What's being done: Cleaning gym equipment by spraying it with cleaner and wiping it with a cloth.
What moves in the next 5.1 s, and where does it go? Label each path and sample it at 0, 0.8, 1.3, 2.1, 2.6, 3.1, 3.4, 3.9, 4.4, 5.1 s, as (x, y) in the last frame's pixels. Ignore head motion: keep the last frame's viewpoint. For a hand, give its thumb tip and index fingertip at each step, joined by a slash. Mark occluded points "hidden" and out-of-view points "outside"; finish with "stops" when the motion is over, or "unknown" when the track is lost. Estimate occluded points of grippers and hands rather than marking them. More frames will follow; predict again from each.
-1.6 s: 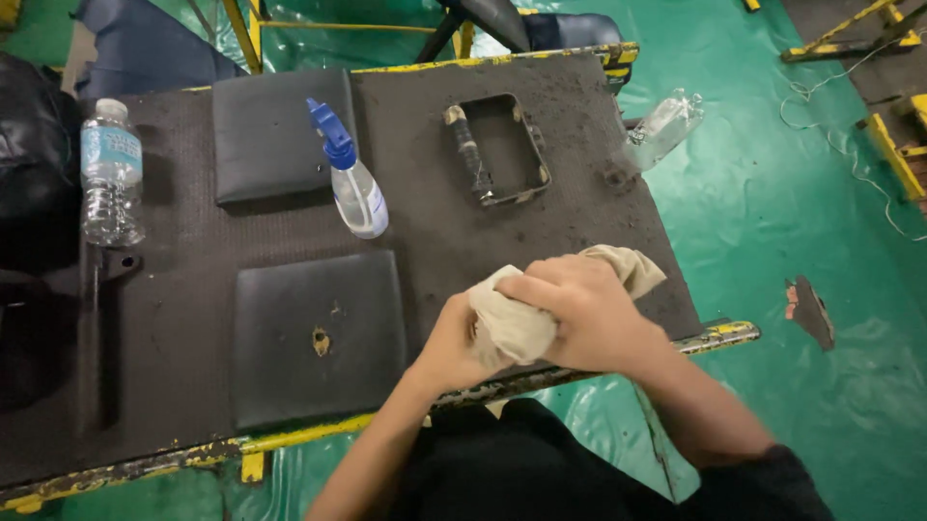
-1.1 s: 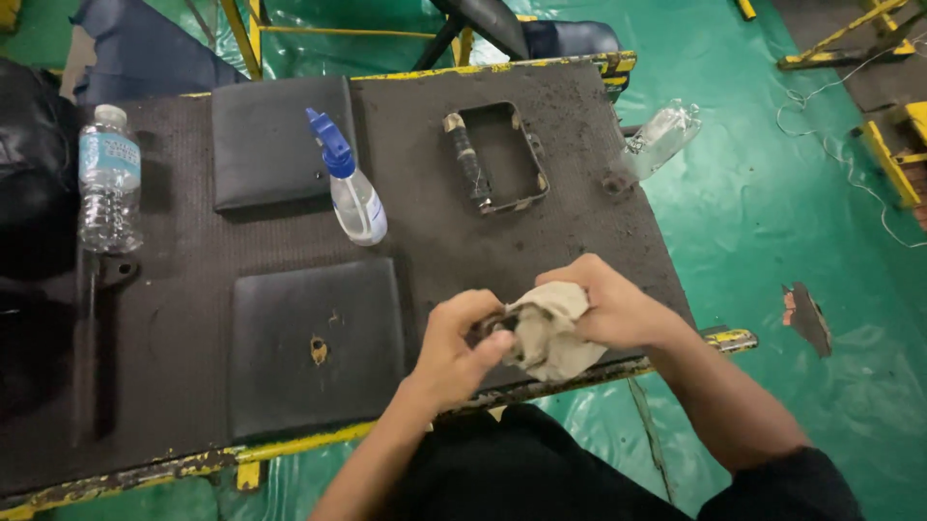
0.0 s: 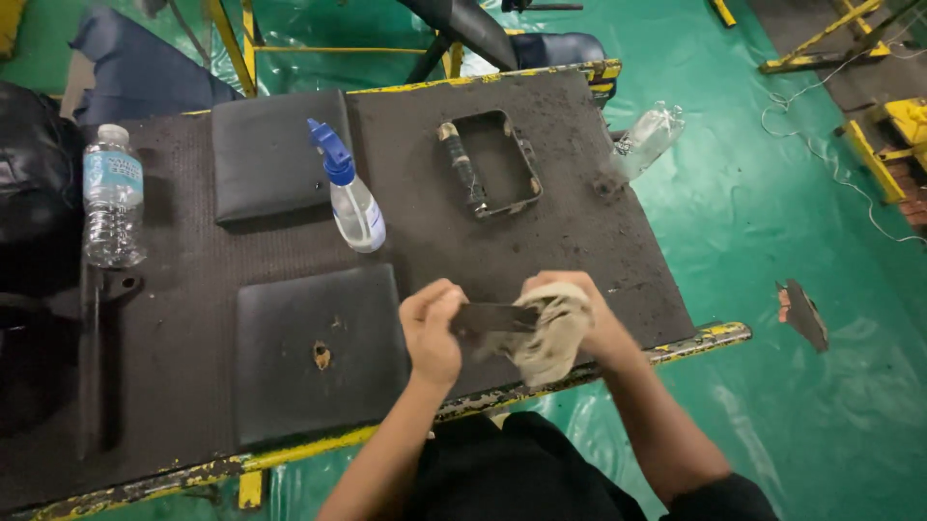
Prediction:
beige cleaning cloth: (553, 333) (477, 331) (517, 327) (547, 318) (549, 313) (552, 301) (547, 309) (547, 301) (543, 320) (550, 314)
metal cable handle with chrome bar: (495, 320) hidden hidden (499, 324) (494, 329) (498, 316) (513, 328) (508, 316) (511, 319) (504, 315)
left hand: (454, 296)/(463, 312) (442, 305)/(453, 331) (499, 303)/(496, 335) (506, 316)/(473, 344) (461, 316)/(443, 345) (507, 334)/(478, 324) (516, 333)/(486, 333) (520, 329)/(488, 332) (523, 330)/(489, 333) (497, 328)/(481, 316)
right hand: (543, 324)/(533, 296) (488, 347)/(473, 307) (539, 345)/(527, 319) (553, 324)/(544, 299) (554, 330)/(538, 288) (569, 297)/(562, 276) (560, 321)/(542, 295) (551, 310)/(547, 278) (539, 329)/(528, 310) (541, 325)/(543, 289)

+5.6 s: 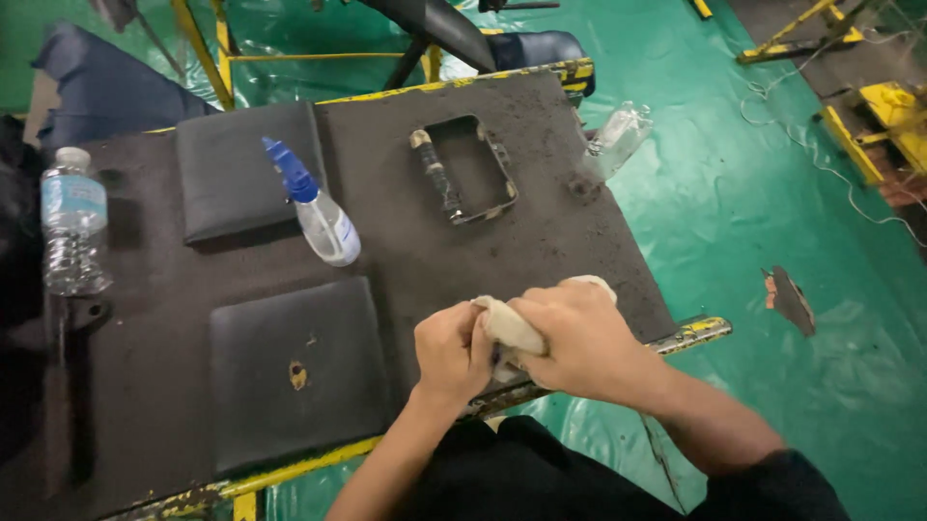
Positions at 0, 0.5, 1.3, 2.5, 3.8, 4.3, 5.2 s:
beige cleaning cloth: (514, 327) (545, 316) (522, 285) (532, 301) (551, 325) (520, 325) (537, 295)
metal cable handle with chrome bar: (500, 357) (495, 310) (497, 306) (491, 312) (504, 334) (494, 317) (483, 320)
left hand: (491, 314)/(486, 323) (434, 288)/(440, 318) (477, 298)/(467, 320) (529, 300)/(495, 304) (520, 327)/(503, 317) (509, 302)/(493, 302) (505, 301)/(481, 304)
right hand: (521, 351)/(513, 318) (537, 326)/(523, 292) (558, 288)/(556, 258) (538, 326)/(533, 277) (555, 368)/(519, 311) (512, 373)/(488, 279) (491, 344)/(480, 311)

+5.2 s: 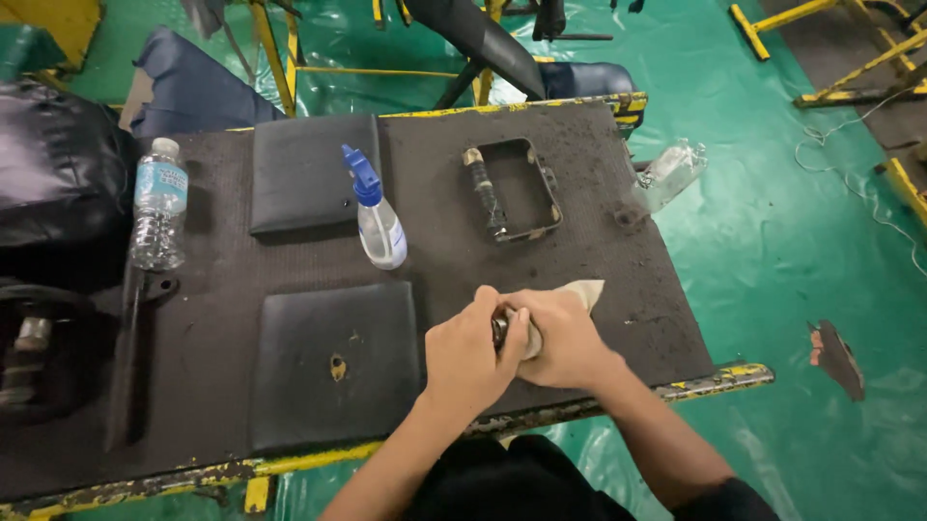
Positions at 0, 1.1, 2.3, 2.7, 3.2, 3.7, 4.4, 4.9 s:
beige cleaning cloth: (558, 311) (557, 337) (593, 329) (561, 333) (586, 339) (554, 323) (554, 336) (514, 339)
metal cable handle with chrome bar: (503, 330) (518, 345) (522, 329) (526, 329) (531, 329) (507, 319) (521, 327) (475, 325)
left hand: (526, 314)/(502, 314) (544, 326)/(514, 339) (485, 316)/(475, 336) (522, 341)/(523, 321) (510, 324)/(496, 338) (520, 316)/(525, 330) (470, 313)/(473, 332) (444, 319)/(474, 312)
right hand: (507, 354)/(500, 321) (545, 370)/(546, 316) (606, 306)/(584, 289) (549, 341)/(547, 301) (581, 338)/(572, 305) (547, 349)/(530, 305) (569, 332)/(557, 299) (505, 320)/(509, 307)

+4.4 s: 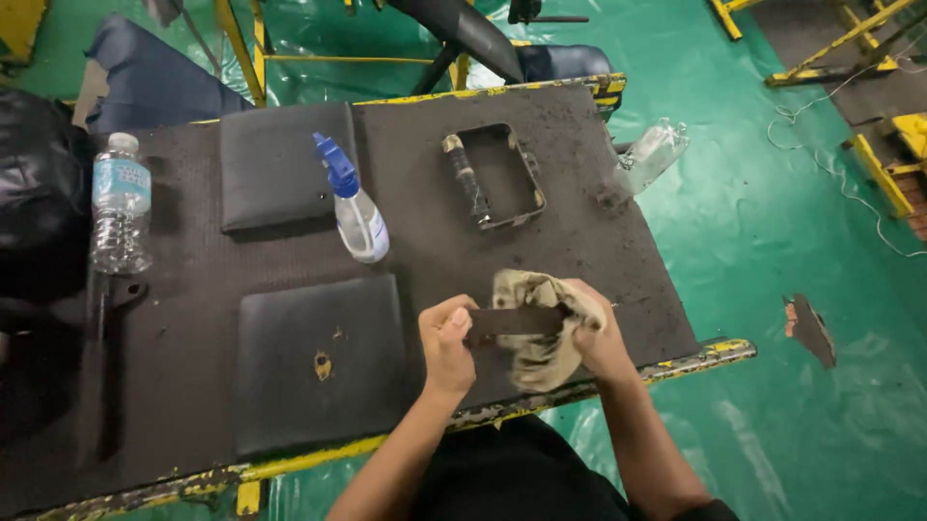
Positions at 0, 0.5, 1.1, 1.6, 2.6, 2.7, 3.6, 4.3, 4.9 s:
beige cleaning cloth: (547, 330) (509, 335) (570, 297) (567, 289) (592, 279) (579, 283) (570, 313) (566, 269) (551, 279)
metal cable handle with chrome bar: (514, 323) (468, 324) (504, 317) (514, 301) (564, 265) (553, 266) (541, 317) (524, 284) (505, 283)
left hand: (462, 312)/(466, 331) (436, 319)/(466, 310) (501, 318)/(460, 328) (529, 315)/(494, 316) (524, 281)/(541, 279) (514, 288)/(529, 283) (543, 333)/(550, 314) (526, 305)/(486, 316) (492, 300)/(482, 310)
right hand: (562, 325)/(548, 293) (499, 317)/(502, 304) (582, 310)/(584, 288) (571, 283)/(565, 275) (632, 248)/(603, 243) (621, 249)/(594, 243) (545, 342)/(547, 293) (568, 279)/(581, 235) (560, 253)/(561, 233)

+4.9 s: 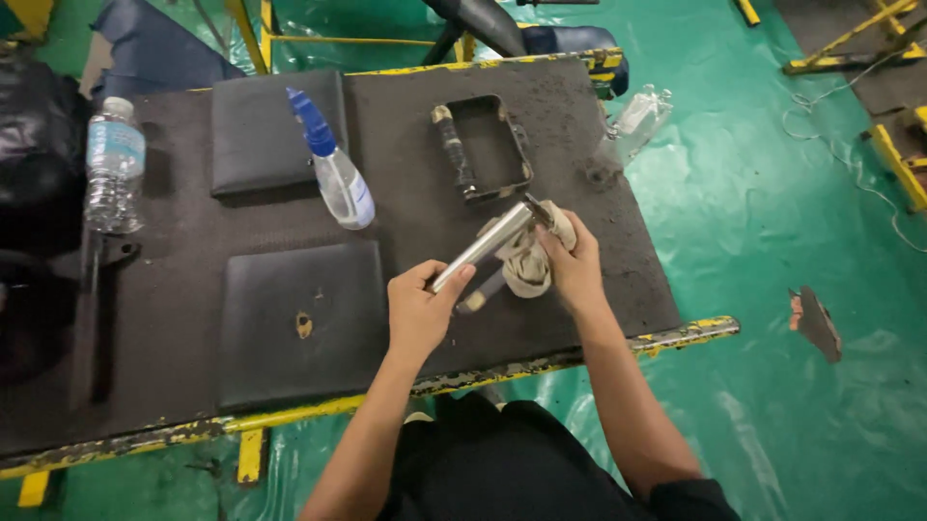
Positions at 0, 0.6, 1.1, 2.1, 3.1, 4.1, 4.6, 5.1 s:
beige cleaning cloth: (533, 255) (543, 222) (467, 253) (485, 250) (471, 276) (507, 263) (501, 285) (541, 219)
metal cable handle with chrome bar: (485, 256) (472, 298) (434, 270) (449, 298) (438, 297) (457, 278) (446, 287) (487, 285)
left hand: (469, 270)/(459, 281) (479, 306)/(456, 302) (431, 263)/(439, 260) (470, 287)/(460, 287) (460, 288)/(449, 283) (475, 259)/(467, 270) (471, 269)/(463, 279) (483, 271)/(460, 289)
right hand: (543, 229)/(545, 209) (540, 288)/(560, 210) (469, 276)/(464, 236) (483, 268)/(479, 235) (448, 295)/(452, 248) (495, 260)/(491, 239) (488, 311)/(487, 249) (574, 249)/(564, 223)

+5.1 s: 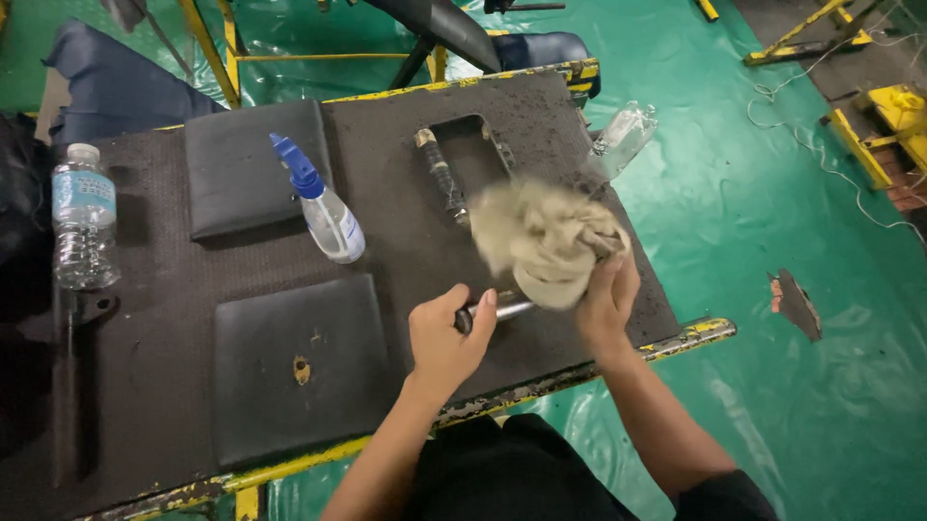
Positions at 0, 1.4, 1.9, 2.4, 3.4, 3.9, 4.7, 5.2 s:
beige cleaning cloth: (547, 240) (547, 260) (475, 287) (565, 240) (515, 301) (577, 343) (487, 320) (529, 307)
metal cable handle with chrome bar: (497, 310) (478, 302) (473, 298) (468, 294) (471, 306) (508, 292) (525, 283) (489, 310)
left hand: (492, 296)/(470, 315) (462, 291)/(462, 301) (472, 305)/(480, 296) (457, 285)/(455, 300) (487, 281)/(480, 296) (475, 278)/(469, 300) (495, 311)/(486, 301) (484, 288)/(478, 302)
right hand: (584, 269)/(571, 243) (544, 301)/(550, 261) (493, 334)/(488, 222) (529, 351)/(507, 266) (502, 353)/(491, 269) (587, 374)/(593, 275) (502, 273)/(487, 221) (534, 328)/(535, 281)

